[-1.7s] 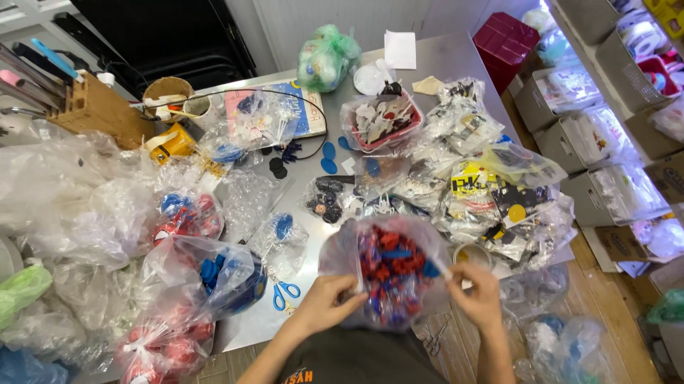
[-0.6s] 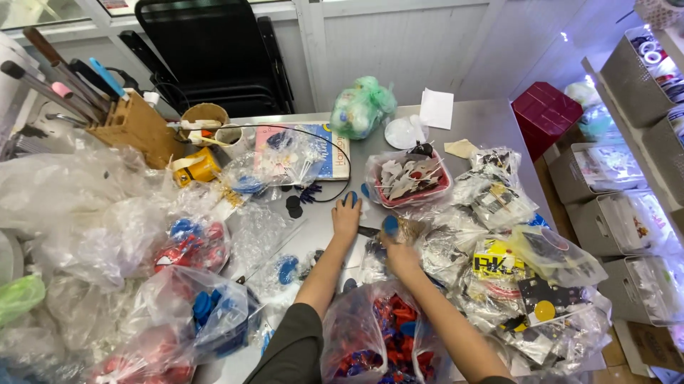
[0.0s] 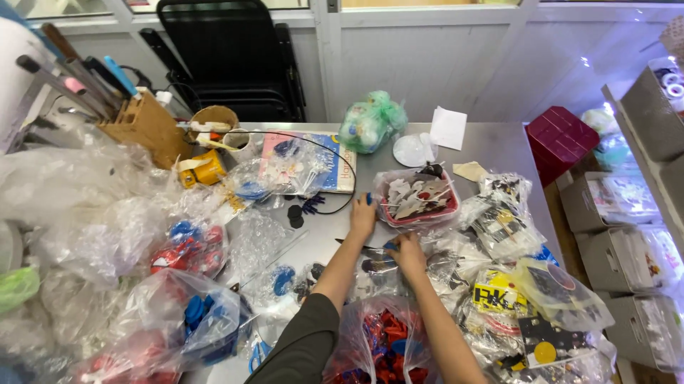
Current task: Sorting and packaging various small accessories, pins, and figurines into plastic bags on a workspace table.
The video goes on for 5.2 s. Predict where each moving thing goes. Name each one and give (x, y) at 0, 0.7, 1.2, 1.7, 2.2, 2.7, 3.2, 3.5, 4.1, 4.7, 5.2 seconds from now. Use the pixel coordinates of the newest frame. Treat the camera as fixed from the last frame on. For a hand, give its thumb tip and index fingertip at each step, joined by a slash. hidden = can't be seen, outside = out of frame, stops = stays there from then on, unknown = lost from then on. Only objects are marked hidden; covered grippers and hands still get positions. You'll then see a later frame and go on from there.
large clear bag of blue discs: (198, 318) (198, 318) (178, 331) (157, 307) (157, 307) (157, 307) (157, 307) (157, 307) (157, 307) (157, 307) (186, 317)
bunch of blue oval discs: (368, 199) (287, 243) (123, 335) hidden hidden hidden hidden hidden hidden hidden hidden
blue oval disc: (391, 246) (358, 240) (207, 287) hidden hidden hidden hidden hidden hidden hidden hidden
bunch of black discs and navy toy hands: (305, 209) (305, 209) (305, 209) (294, 207) (296, 204) (277, 230) (286, 225) (288, 223) (292, 227) (273, 231) (194, 301)
left hand: (374, 211)/(375, 200) (301, 239)/(290, 224) (167, 325)/(144, 303) (253, 252)/(257, 244) (290, 213)/(285, 192) (266, 212)/(264, 195) (280, 250)/(275, 207) (284, 237)/(279, 215) (280, 234)/(286, 216) (265, 247)/(264, 224) (166, 309)/(167, 282)
right hand: (386, 252)/(395, 241) (356, 250)/(370, 234) (222, 292)/(228, 275) (286, 215)/(294, 207) (291, 211)/(296, 192) (275, 243)/(276, 217) (288, 242)/(286, 205) (292, 231)/(287, 212) (288, 244)/(289, 220) (266, 243)/(267, 226) (197, 313)/(194, 278)

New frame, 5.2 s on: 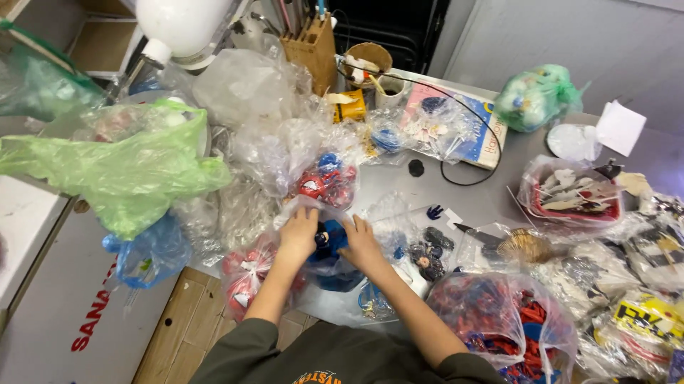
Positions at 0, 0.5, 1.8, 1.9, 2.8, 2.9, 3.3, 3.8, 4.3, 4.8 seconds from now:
clear packet of blue oval discs: (386, 140) (386, 140) (386, 140) (386, 140) (379, 185) (381, 194) (361, 212) (373, 253) (366, 256) (370, 273)
left hand: (309, 237)/(315, 213) (413, 192)/(420, 183) (338, 233)/(332, 214) (329, 227)/(322, 209) (386, 208)/(365, 160) (395, 212)/(383, 175) (353, 207)/(360, 208) (358, 228)/(360, 232) (371, 242)/(368, 238) (374, 261)/(376, 261)
right hand: (337, 251)/(342, 217) (436, 217)/(439, 201) (363, 225)/(362, 208) (336, 229)/(335, 211) (393, 201)/(405, 204) (393, 223)/(403, 224) (470, 229)/(483, 235) (389, 269)/(388, 246) (393, 261)/(386, 242) (392, 257)/(376, 253)

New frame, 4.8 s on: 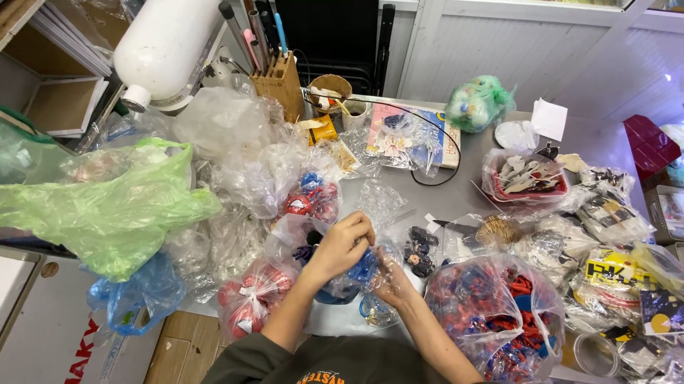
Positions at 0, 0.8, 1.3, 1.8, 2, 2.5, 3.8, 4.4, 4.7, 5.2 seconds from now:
large clear bag of blue discs: (321, 265) (321, 265) (321, 265) (321, 265) (321, 265) (321, 265) (321, 265) (321, 265) (329, 255) (403, 248)
clear packet of blue oval discs: (364, 266) (449, 236) hidden hidden hidden hidden hidden hidden hidden hidden
clear packet of navy discs: (393, 122) (393, 122) (393, 122) (393, 122) (391, 115) (431, 170) (433, 243) (337, 228) hidden hidden
left hand: (367, 242)/(369, 242) (367, 209)/(349, 184) (312, 198)/(305, 180) (395, 166)/(396, 153) (394, 150)/(394, 133) (403, 174)/(391, 160) (395, 256)/(386, 242) (345, 233)/(332, 220) (305, 247)/(288, 208) (404, 254)/(419, 238)
right hand: (381, 248)/(367, 249) (476, 236)/(462, 227) (354, 241)/(362, 225) (387, 242)/(392, 218) (403, 246)/(409, 229) (429, 197)/(434, 183) (434, 259)/(445, 241) (496, 224)/(522, 214) (353, 263)/(366, 237) (394, 259)/(425, 203)

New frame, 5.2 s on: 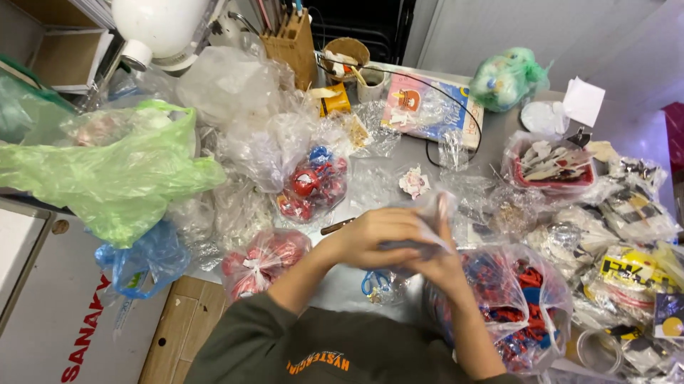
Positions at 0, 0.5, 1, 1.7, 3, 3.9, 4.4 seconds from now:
large clear bag of blue discs: (411, 243) (577, 297) (489, 300) (359, 265) (359, 265) (359, 265) (342, 264)
small clear packet of blue discs: (393, 230) (391, 229) (394, 223) (396, 214) (431, 233) (385, 201) (356, 233)
left hand: (415, 257)/(433, 241) (385, 282)/(408, 250) (397, 222)/(402, 201) (400, 214)/(409, 196) (394, 220)/(401, 230) (390, 215)/(387, 196) (348, 234)/(352, 223)
right hand: (402, 256)/(441, 200) outside (558, 303)/(579, 296) (427, 232)/(428, 224) (447, 248)/(448, 227) (481, 230)/(473, 227) (345, 233)/(347, 201)

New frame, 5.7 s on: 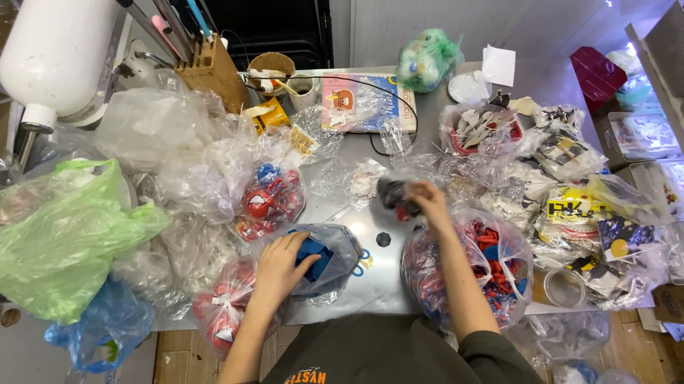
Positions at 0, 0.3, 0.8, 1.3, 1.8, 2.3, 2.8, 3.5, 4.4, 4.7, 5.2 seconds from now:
large bag of red and blue figurines: (470, 271) (470, 271) (470, 271) (470, 271) (479, 290) (486, 329) (490, 326) (437, 231) (365, 146) stops
large clear bag of blue discs: (315, 259) (323, 253) (314, 248) (314, 248) (314, 248) (314, 248) (314, 248) (314, 248) (327, 253) (298, 252) (298, 252)
small bag of black figurines: (398, 196) (464, 164) (467, 183) (467, 183) (467, 183) (467, 183) (467, 183) hidden hidden (444, 189) (546, 144)
left hand: (318, 259)/(306, 232) (338, 250)/(331, 231) (392, 239)/(400, 230) (437, 242)/(438, 216) (437, 224)/(437, 210) (438, 228)/(450, 207) (427, 227)/(429, 211) (397, 241)/(403, 230) (320, 246)/(307, 236) (392, 241)/(386, 225) (441, 234)/(453, 200)
right hand: (412, 195)/(411, 183) (441, 187)/(441, 171) (431, 258)/(431, 250) (538, 304)/(547, 301) (493, 317)/(507, 319) (504, 361)/(507, 372) (497, 349)/(504, 363) (460, 202)/(461, 214) (430, 160)/(446, 144) (440, 214)/(448, 196) (564, 170)/(569, 164)

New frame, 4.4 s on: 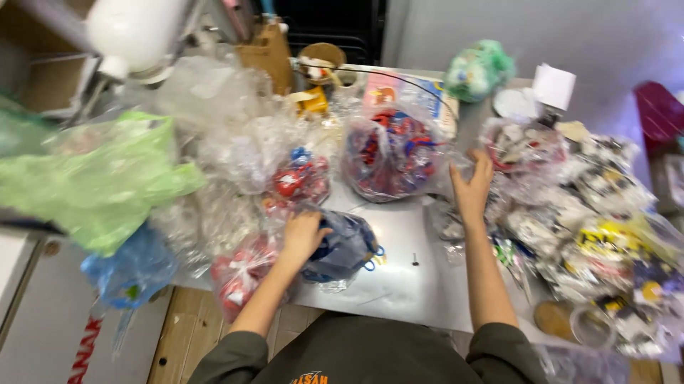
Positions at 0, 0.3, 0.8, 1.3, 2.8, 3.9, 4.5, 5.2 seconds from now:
large clear bag of blue discs: (337, 247) (309, 243) (309, 243) (309, 243) (309, 243) (309, 243) (309, 243) (327, 236)
small bag of black figurines: hidden (464, 202) (579, 170) (555, 197) stops
bunch of navy and blue oval discs: hidden hidden (470, 238) (479, 226) (499, 272) (503, 266) (489, 255) (307, 230)
left hand: (332, 234)/(320, 222) (402, 240)/(399, 223) (453, 246)/(470, 213) (412, 207)/(410, 203) (483, 250)/(484, 233) (507, 232)/(499, 220) (473, 219)/(479, 217) (289, 247)/(277, 235)
right hand: (453, 167)/(471, 153) (455, 225)/(466, 208) (591, 197)/(597, 191) (477, 239)/(484, 221) (529, 266)/(511, 266) (523, 257)/(500, 252) (508, 246)/(492, 243) (302, 219)/(300, 222)

